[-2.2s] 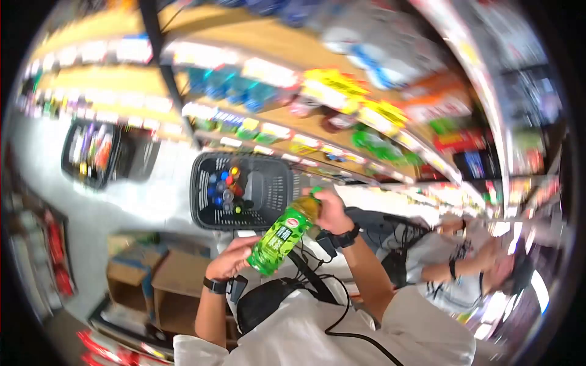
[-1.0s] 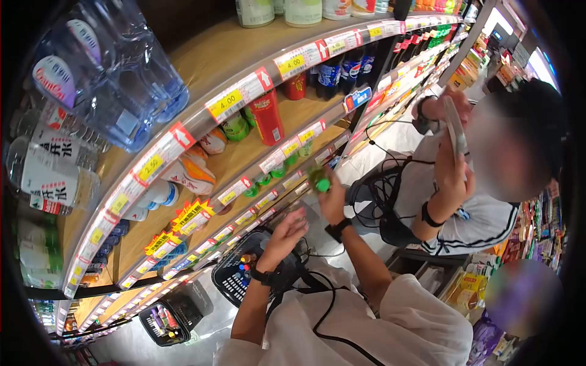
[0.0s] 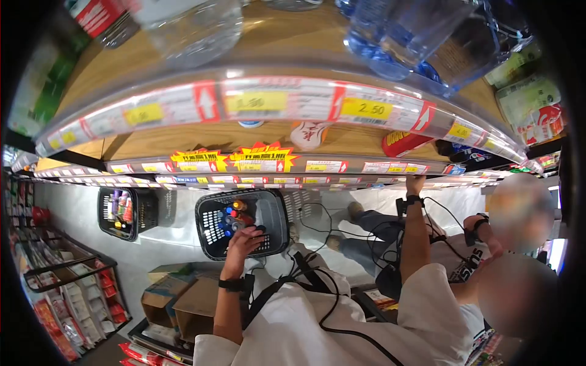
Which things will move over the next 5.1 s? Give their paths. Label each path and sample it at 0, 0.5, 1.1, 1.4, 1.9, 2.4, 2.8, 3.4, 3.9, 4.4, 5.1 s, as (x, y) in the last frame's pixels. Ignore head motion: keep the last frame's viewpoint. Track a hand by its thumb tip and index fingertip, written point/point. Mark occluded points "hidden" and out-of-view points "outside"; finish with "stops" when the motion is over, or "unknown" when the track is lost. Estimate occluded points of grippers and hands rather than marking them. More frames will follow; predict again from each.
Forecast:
red drink bottle: (405, 143) (416, 139) (424, 132) (421, 128) (425, 125) stops
lime-capped green tea bottle: (245, 238) (245, 238) (245, 238) (245, 238) (245, 238) (242, 236) (246, 237) (220, 285) (260, 289) (362, 248) (393, 136)
left hand: (247, 233)/(253, 229) (206, 251)/(215, 248) (221, 246)/(229, 243) (219, 244)/(228, 239) (193, 273)/(199, 268) (212, 278)/(218, 276) (214, 277)/(219, 274) (197, 293)/(219, 285) (232, 327)/(251, 292) (313, 287)/(333, 254) (392, 168)/(383, 140)
right hand: (408, 168)/(417, 166) (400, 144)/(418, 140) (419, 122)/(440, 125) (419, 117)/(434, 123) (289, 227)/(289, 224) (241, 243)/(249, 237) (248, 241)/(254, 238) (228, 269)/(223, 261) (286, 264)/(272, 239) (339, 285)/(349, 250) (383, 157)/(397, 132)

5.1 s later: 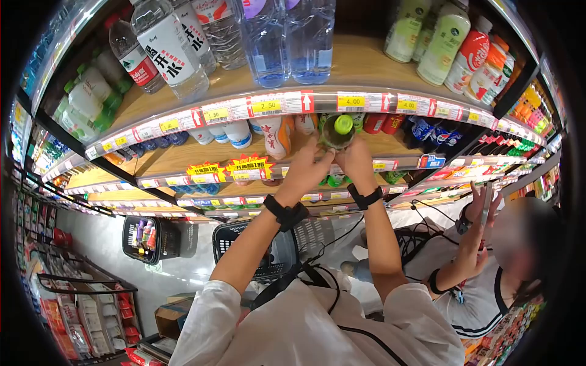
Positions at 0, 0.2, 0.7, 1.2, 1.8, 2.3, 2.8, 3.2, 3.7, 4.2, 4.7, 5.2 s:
red drink bottle: (253, 244) (253, 244) (253, 244) (253, 244) (253, 246) (227, 260) (253, 254) (329, 220) (402, 140) (380, 133) (368, 130) (368, 130)
left hand: (332, 154)/(326, 137) (333, 151)/(327, 139) (244, 249)/(245, 246) (244, 279)/(246, 278) (239, 284)/(242, 284) (219, 268)/(226, 264) (232, 258)/(258, 257) (311, 242)/(323, 212) (315, 224)/(320, 206) (265, 226)/(265, 218) (233, 271)/(232, 266) (245, 274)/(245, 274)
right hand: (329, 150)/(336, 129) (325, 139)/(336, 137) (332, 178)/(338, 170) (250, 249)/(248, 243) (253, 247)/(255, 244) (232, 259)/(237, 251) (286, 223)/(268, 226) (313, 238)/(320, 211) (383, 147)/(390, 140) (374, 128)/(387, 121) (335, 177)/(344, 173) (241, 257)/(248, 255)

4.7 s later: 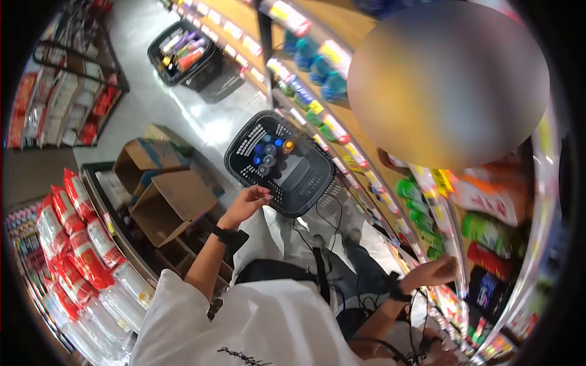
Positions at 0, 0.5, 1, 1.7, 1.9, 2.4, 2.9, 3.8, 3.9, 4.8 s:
white bottle with gray cap: (269, 161) (269, 161) (272, 161) (265, 202) (290, 214) (327, 224) (426, 183) (451, 109) (451, 108) (429, 76)
left hand: (267, 201)/(269, 193) (254, 184)/(253, 181) (243, 194)/(242, 194) (244, 188)/(265, 191) (234, 221)/(270, 226) (255, 260)/(294, 245) (420, 189)/(484, 141) (446, 116)/(462, 85) (442, 117)/(458, 84) (434, 98)/(434, 60)
right hand: (448, 256)/(452, 260) (263, 160)/(270, 164) (269, 164)/(275, 169) (277, 210)/(286, 189) (348, 201)/(339, 197) (354, 249)/(384, 208) (428, 227)/(488, 200) (457, 120)/(475, 118) (458, 119)/(475, 119) (467, 134)/(483, 154)

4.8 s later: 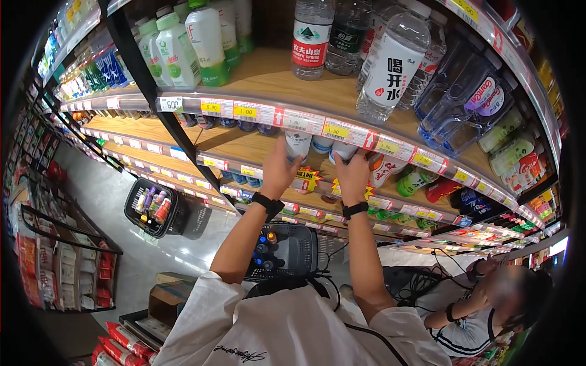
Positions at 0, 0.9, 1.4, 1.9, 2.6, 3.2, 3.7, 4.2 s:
white bottle with gray cap: (297, 145) (286, 141) (286, 142) (286, 140) (271, 140) (274, 139) (291, 137) (295, 137)
white bottle with blue base band: (343, 151) (353, 154) stops
left hand: (302, 157)/(288, 140) (292, 152)/(279, 134) (292, 152)/(277, 134) (291, 153)/(276, 134) (277, 156)/(263, 138) (280, 156)/(267, 140) (299, 145)/(286, 129) (304, 142)/(290, 124)
right hand: (336, 154)/(357, 151) (346, 162)/(364, 159) (313, 140)/(331, 137) (317, 142)/(329, 151) (296, 135)/(308, 140) (306, 143)/(308, 143) (321, 149)/(330, 158) (323, 150)/(331, 159)

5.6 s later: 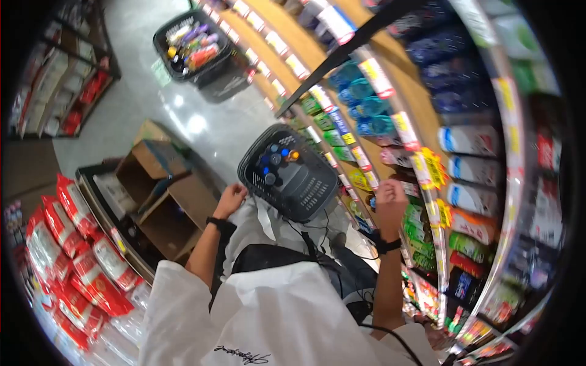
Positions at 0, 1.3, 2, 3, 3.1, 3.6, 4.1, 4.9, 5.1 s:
white bottle with gray cap: (270, 178) (297, 197) (422, 247) (477, 192) (473, 190) (473, 177) (474, 173) (472, 168) (471, 167)
left hand: (245, 190)/(244, 192) (279, 194)/(275, 188) (394, 259)/(412, 232) (461, 195)/(479, 173) (462, 193)/(477, 171) (469, 187)/(482, 164) (469, 183)/(485, 163) (466, 182)/(481, 160) (466, 181)/(481, 159)
right hand: (381, 184)/(383, 183) (318, 198)/(314, 201) (418, 259)/(439, 235) (474, 209)/(484, 202) (469, 209)/(478, 205) (459, 209)/(468, 199) (460, 214)/(470, 205) (473, 175)/(475, 178) (470, 174)/(471, 182)

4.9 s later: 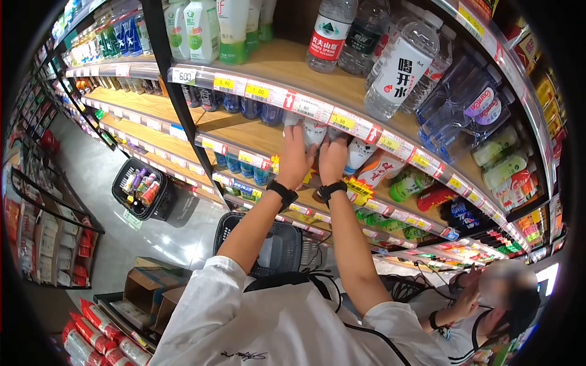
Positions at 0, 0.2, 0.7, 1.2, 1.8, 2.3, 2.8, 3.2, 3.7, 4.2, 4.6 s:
white bottle with gray cap: (236, 240) (236, 240) (236, 240) (236, 240) (236, 240) (236, 240) (236, 240) (241, 243) (236, 256) (256, 275) (287, 250)
left hand: (314, 147)/(301, 122) (314, 146)/(304, 121) (320, 141)/(309, 123) (318, 141)/(311, 137) (321, 140)/(311, 136) (232, 221)/(231, 222) (237, 275)/(236, 273) (238, 274)/(238, 274) (241, 272)/(230, 262) (264, 287)/(270, 286) (292, 274)/(289, 255)
right hand: (328, 135)/(339, 134) (329, 137)/(340, 140) (328, 140)/(335, 144) (328, 144)/(329, 148) (326, 155)/(329, 152) (283, 239)/(283, 237) (246, 247)/(248, 240) (242, 245)/(248, 246) (253, 260)/(255, 256) (268, 248)/(272, 256) (278, 261)/(280, 241)

